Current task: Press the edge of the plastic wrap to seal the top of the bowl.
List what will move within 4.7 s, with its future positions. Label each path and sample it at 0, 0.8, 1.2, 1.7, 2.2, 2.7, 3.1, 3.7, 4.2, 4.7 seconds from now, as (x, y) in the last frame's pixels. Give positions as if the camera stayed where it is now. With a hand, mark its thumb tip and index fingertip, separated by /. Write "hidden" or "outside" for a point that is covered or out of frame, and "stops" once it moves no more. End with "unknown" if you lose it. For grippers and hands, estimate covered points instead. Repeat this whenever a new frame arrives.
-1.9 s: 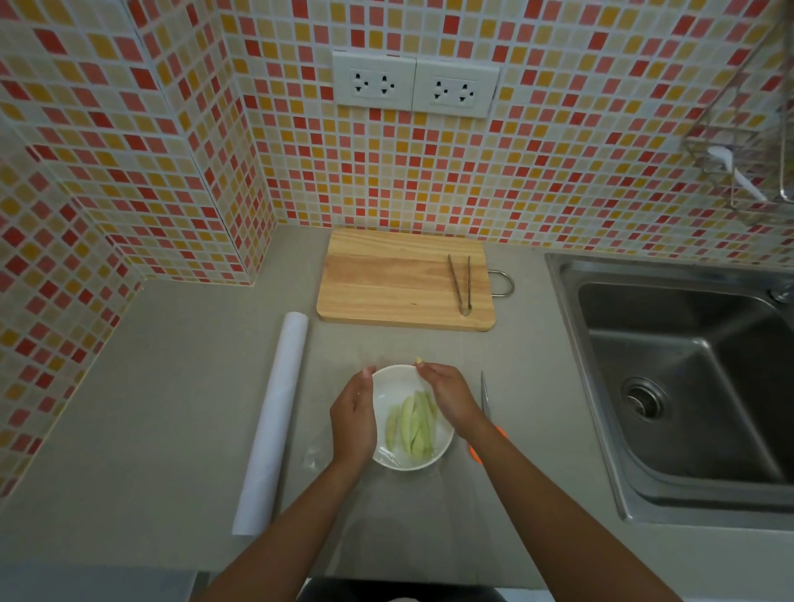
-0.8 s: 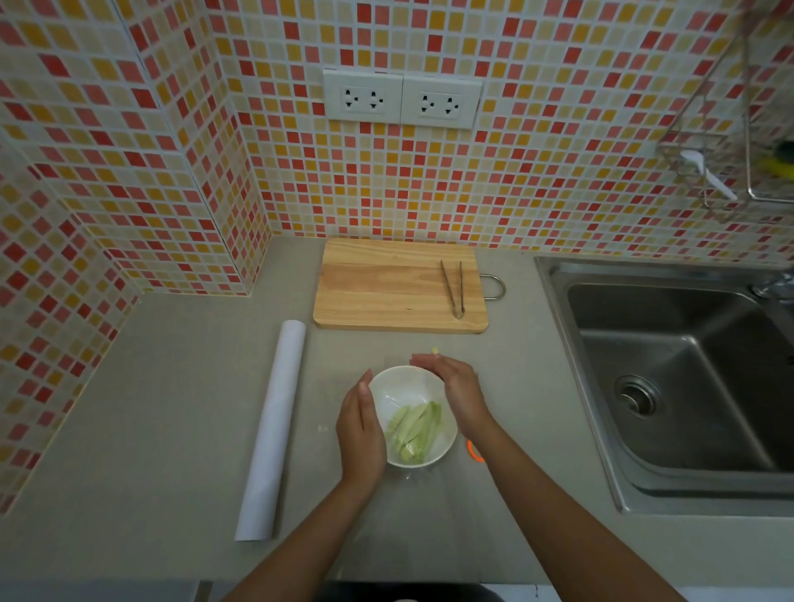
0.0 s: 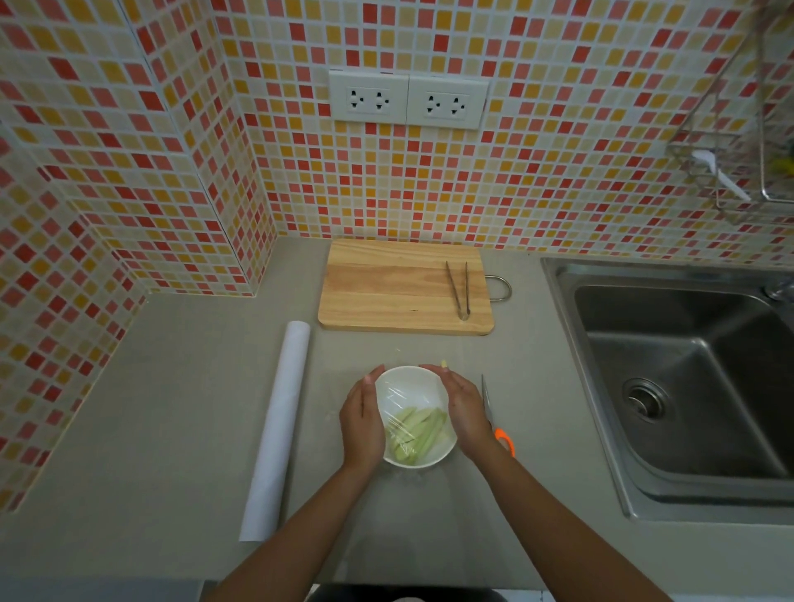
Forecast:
left hand: (366, 377)/(386, 367) (369, 362)/(396, 364) (373, 338)/(406, 362) (354, 353)/(378, 351) (363, 360)/(390, 357) (354, 353)/(378, 365) (375, 383)/(379, 383) (361, 367)/(367, 393) (372, 379)/(372, 370) (359, 373)/(368, 400)
right hand: (441, 371)/(419, 372) (450, 381)/(428, 375) (454, 393)/(436, 389) (452, 356)/(437, 350) (444, 373)/(422, 367) (451, 378)/(433, 372) (447, 379)/(430, 372) (448, 372)/(429, 386) (449, 377)/(431, 377) (450, 380)/(433, 379)

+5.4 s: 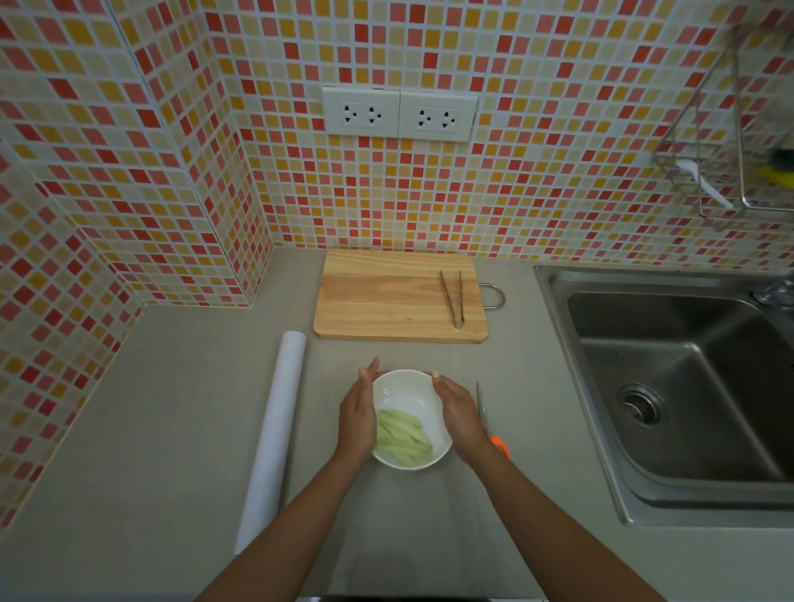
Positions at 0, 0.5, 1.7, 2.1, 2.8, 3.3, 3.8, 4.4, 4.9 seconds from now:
left hand: (362, 368)/(381, 359) (351, 351)/(387, 369) (344, 391)/(348, 403) (355, 400)/(360, 409) (359, 381)/(370, 368) (344, 347)/(374, 358) (355, 386)/(363, 411) (351, 398)/(352, 408) (348, 402)/(349, 402)
right hand: (435, 378)/(415, 377) (443, 388)/(425, 392) (447, 388)/(432, 402) (449, 386)/(427, 388) (427, 370)/(410, 370) (443, 392)/(426, 384) (447, 380)/(429, 374) (449, 386)/(428, 385) (446, 392)/(429, 386)

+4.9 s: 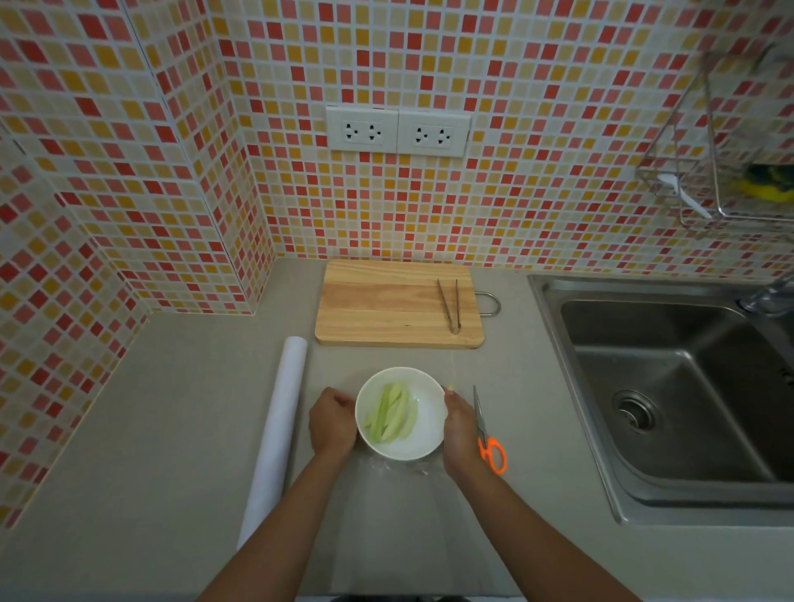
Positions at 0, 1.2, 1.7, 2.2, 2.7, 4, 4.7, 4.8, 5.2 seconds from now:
white bowl of green slices: (401, 413) (401, 422) (402, 415) (404, 376) (402, 372) (401, 377) (402, 382) stops
clear plastic wrap sheet: (401, 415) (401, 424) (402, 417) (404, 377) (402, 372) (401, 376) (402, 381) stops
left hand: (348, 405)/(349, 405) (343, 359)/(367, 364) (358, 378)/(377, 375) (346, 351)/(378, 348) (352, 346)/(374, 350) (355, 348)/(377, 351) (355, 351)/(378, 357) (357, 352)/(378, 357) (343, 347)/(374, 359)
right hand: (444, 394)/(427, 388) (426, 374)/(411, 374) (436, 372)/(404, 385) (445, 352)/(419, 352) (465, 355)/(424, 352) (452, 354)/(423, 357) (452, 362)/(431, 368) stops

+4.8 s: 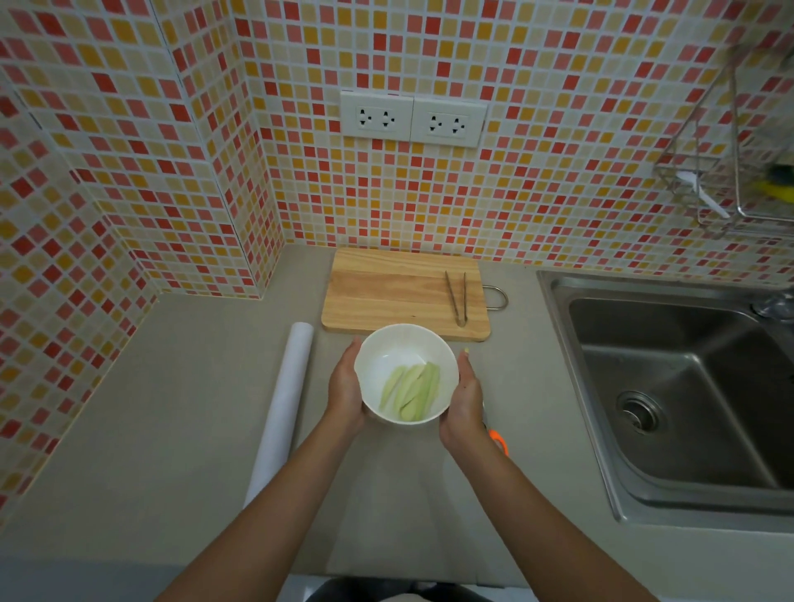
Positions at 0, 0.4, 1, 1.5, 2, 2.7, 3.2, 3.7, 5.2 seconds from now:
clear plastic wrap sheet: (407, 372) (407, 374) (401, 375) (402, 381) (408, 376) (403, 372) (407, 378) (401, 358) (408, 369)
left hand: (363, 339)/(383, 345) (349, 334)/(379, 347) (362, 341)/(382, 349) (360, 331)/(391, 354) (336, 330)/(371, 360) (358, 335)/(378, 349) (374, 337)/(392, 346) (336, 340)/(369, 333) (362, 330)/(389, 339)

